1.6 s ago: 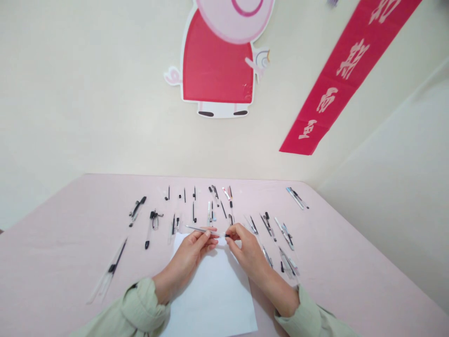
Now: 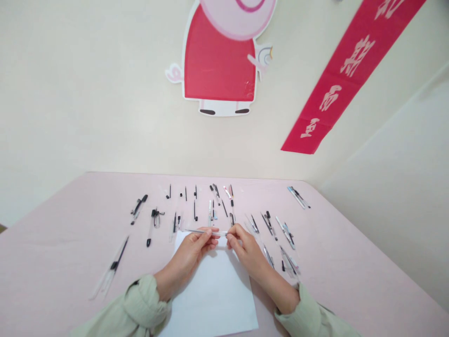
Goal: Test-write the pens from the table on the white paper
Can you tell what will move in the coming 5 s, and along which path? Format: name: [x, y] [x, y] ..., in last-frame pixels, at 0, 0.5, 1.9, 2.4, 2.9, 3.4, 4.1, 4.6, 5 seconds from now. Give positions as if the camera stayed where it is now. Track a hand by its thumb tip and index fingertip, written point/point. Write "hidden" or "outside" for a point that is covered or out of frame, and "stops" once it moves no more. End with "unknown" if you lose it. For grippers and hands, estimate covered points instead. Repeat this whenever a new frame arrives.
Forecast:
clear pen cap: [243, 190] [243, 190] [243, 190] [243, 190] [243, 190] [243, 190] [243, 190] [240, 189] [228, 208]
right hand: [228, 235]/[229, 243] [230, 233]/[230, 247] [231, 232]/[230, 246] [229, 236]/[229, 243] [229, 236]/[230, 246] [228, 236]/[230, 246] [247, 207]/[244, 205] [242, 191]/[243, 189] [230, 213]/[231, 213]

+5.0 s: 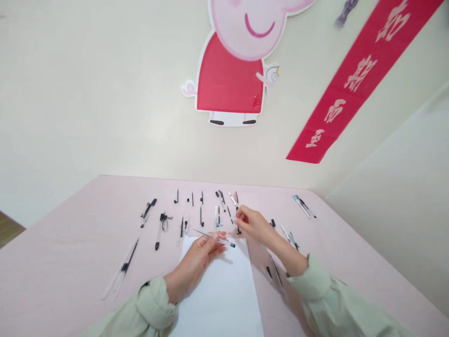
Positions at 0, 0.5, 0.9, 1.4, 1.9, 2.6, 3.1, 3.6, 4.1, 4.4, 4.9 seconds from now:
clear pen with black end: [215, 238] [218, 242] [222, 237] [232, 245] [258, 231] [251, 235] [255, 245] [257, 241] [242, 249] stops
clear pen cap: [236, 214] [232, 221] [227, 228] [219, 239] hidden hidden hidden hidden hidden hidden hidden
left hand: [218, 233]/[225, 240] [223, 238]/[229, 246] [220, 237]/[226, 238] [219, 235]/[223, 247] [227, 282]/[232, 277] [224, 293]/[228, 271] [226, 292]/[228, 264] stops
right hand: [237, 219]/[237, 220] [224, 249]/[227, 250] [229, 250]/[230, 255] [229, 252]/[227, 243] [255, 233]/[247, 227] [248, 239]/[241, 229] [246, 235]/[238, 232] [244, 238]/[244, 239] [229, 248]/[231, 248] [234, 244]/[231, 248] [234, 247]/[235, 250]

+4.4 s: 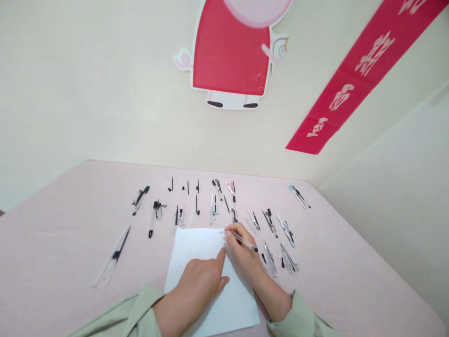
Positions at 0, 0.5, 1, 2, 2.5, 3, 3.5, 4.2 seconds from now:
clear pen with black end: [241, 240] [242, 238] [240, 238] [241, 237] [242, 237] [242, 237] [253, 237] [249, 236]
left hand: [220, 276]/[224, 250] [220, 277]/[223, 251] [220, 276]/[224, 249] [220, 276]/[223, 251] [220, 276]/[222, 252] [220, 276]/[223, 252] [222, 246]/[226, 246] [216, 232]/[214, 230]
right hand: [230, 233]/[227, 236] [230, 236]/[231, 238] [229, 237]/[230, 239] [231, 235]/[231, 238] [231, 235]/[231, 239] [232, 236]/[233, 238] [236, 231]/[236, 234] [243, 227]/[237, 227]

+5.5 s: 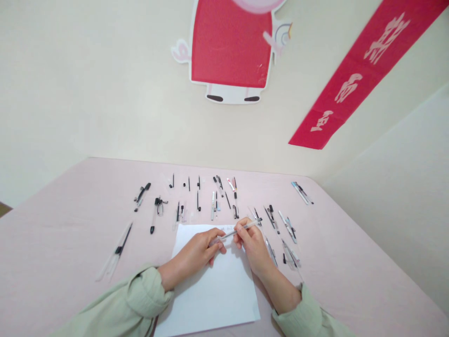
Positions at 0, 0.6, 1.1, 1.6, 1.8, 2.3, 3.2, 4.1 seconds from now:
clear pen with black end: [237, 231] [230, 236] [229, 229] [229, 230] [229, 230] [229, 230] [221, 233] [224, 235]
clear pen cap: [219, 240] [217, 242] [219, 232] hidden hidden hidden [213, 225] [213, 226]
left hand: [223, 244]/[228, 240] [224, 245]/[230, 250] [224, 233]/[223, 244] [223, 233]/[222, 248] [223, 232]/[222, 247] [221, 231]/[222, 245] [213, 218]/[216, 223] [215, 218]/[218, 223]
right hand: [236, 224]/[237, 231] [230, 229]/[231, 237] [241, 221]/[238, 227] [241, 221]/[235, 228] [240, 222]/[234, 228] [239, 222]/[231, 228] [221, 239]/[215, 240] [222, 240]/[221, 238]

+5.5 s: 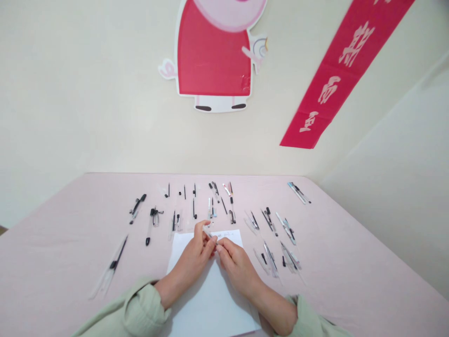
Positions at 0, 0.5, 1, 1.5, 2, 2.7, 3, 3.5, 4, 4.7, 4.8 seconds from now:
clear pen with black end: [216, 241] [215, 241] [215, 242] [248, 209] [236, 216] [234, 217] [234, 217] [234, 217] [233, 217] [268, 196] [284, 192]
clear pen cap: [207, 231] [206, 232] [207, 232] [245, 195] [231, 203] hidden hidden hidden hidden [260, 182] [275, 180]
left hand: [216, 236]/[212, 224] [216, 235]/[212, 232] [208, 227]/[211, 230] [218, 245]/[222, 250] [229, 276]/[235, 260] [223, 262]/[229, 251] [217, 252]/[222, 234] [209, 243]/[219, 229] [210, 252]/[223, 242] [208, 253]/[221, 239] [208, 253]/[220, 239]
right hand: [218, 247]/[217, 258] [218, 246]/[218, 259] [215, 249]/[212, 253] [251, 219]/[244, 222] [240, 223]/[234, 230] [237, 224]/[233, 232] [237, 224]/[233, 232] [237, 225]/[233, 232] [236, 225]/[232, 232] [270, 207]/[265, 201] [287, 202]/[284, 194]

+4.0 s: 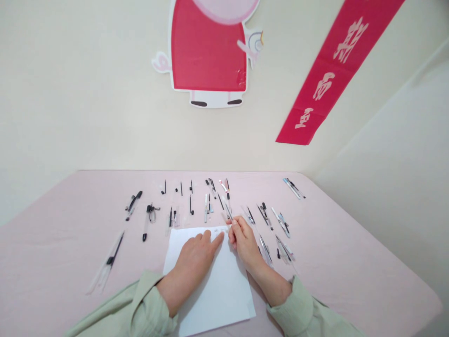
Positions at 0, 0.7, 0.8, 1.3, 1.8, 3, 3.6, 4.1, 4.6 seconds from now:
clear pen with black end: [229, 212] [263, 191] [279, 188] [292, 199] [288, 192] stops
clear pen cap: hidden [256, 177] [270, 176] hidden hidden hidden hidden hidden hidden
left hand: [207, 247]/[220, 237] [205, 248]/[217, 234] [205, 247]/[217, 234] [205, 246]/[217, 234] [205, 244]/[217, 234] [206, 245]/[217, 234] [205, 247]/[218, 235] [205, 247]/[217, 235] [211, 233]/[216, 232]
right hand: [233, 220]/[228, 227] [266, 201]/[261, 196] [282, 197]/[280, 190] [296, 207]/[298, 203] [294, 203]/[294, 204] [254, 192]/[255, 193] [228, 188]/[231, 188] [231, 188]/[234, 186] [229, 197]/[228, 199]

